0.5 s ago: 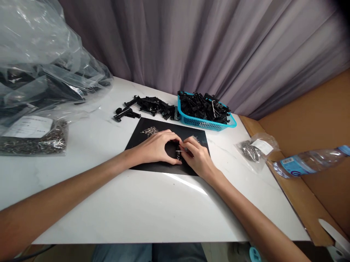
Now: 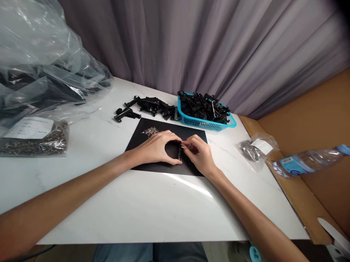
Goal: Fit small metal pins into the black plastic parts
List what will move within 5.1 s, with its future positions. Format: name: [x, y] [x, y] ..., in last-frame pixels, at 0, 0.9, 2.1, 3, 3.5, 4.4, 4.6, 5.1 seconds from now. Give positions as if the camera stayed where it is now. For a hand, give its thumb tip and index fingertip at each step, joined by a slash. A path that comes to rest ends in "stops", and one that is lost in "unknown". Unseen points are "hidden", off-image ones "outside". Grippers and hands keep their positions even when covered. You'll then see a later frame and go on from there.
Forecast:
black plastic part with metal pins: [180, 151] [180, 151] [180, 150] [180, 150] [181, 151] [180, 150] [181, 151] [176, 141]
left hand: [181, 164]/[182, 145] [182, 163]/[182, 143] [181, 163]/[181, 144] [181, 161]/[182, 145] [182, 164]/[183, 144] [183, 163]/[182, 144] [182, 162]/[183, 144] [177, 151]/[180, 133]
right hand: [185, 146]/[183, 147] [191, 140]/[188, 142] [187, 144]/[184, 145] [183, 146]/[182, 149] [205, 134]/[193, 137] [187, 139]/[185, 143] [193, 133]/[189, 142] [176, 147]/[176, 143]

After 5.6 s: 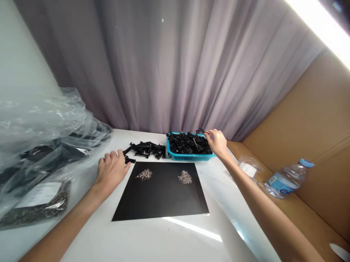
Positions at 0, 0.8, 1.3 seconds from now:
black plastic part with metal pins: [202, 132] [193, 136] hidden
black plastic part with metal rod: [126, 154] [122, 159] [147, 162]
left hand: [127, 161]/[121, 157] [122, 165]/[122, 163] [151, 166]/[146, 165]
right hand: [206, 133]/[205, 135] [192, 128]/[196, 134] [183, 175]/[179, 175]

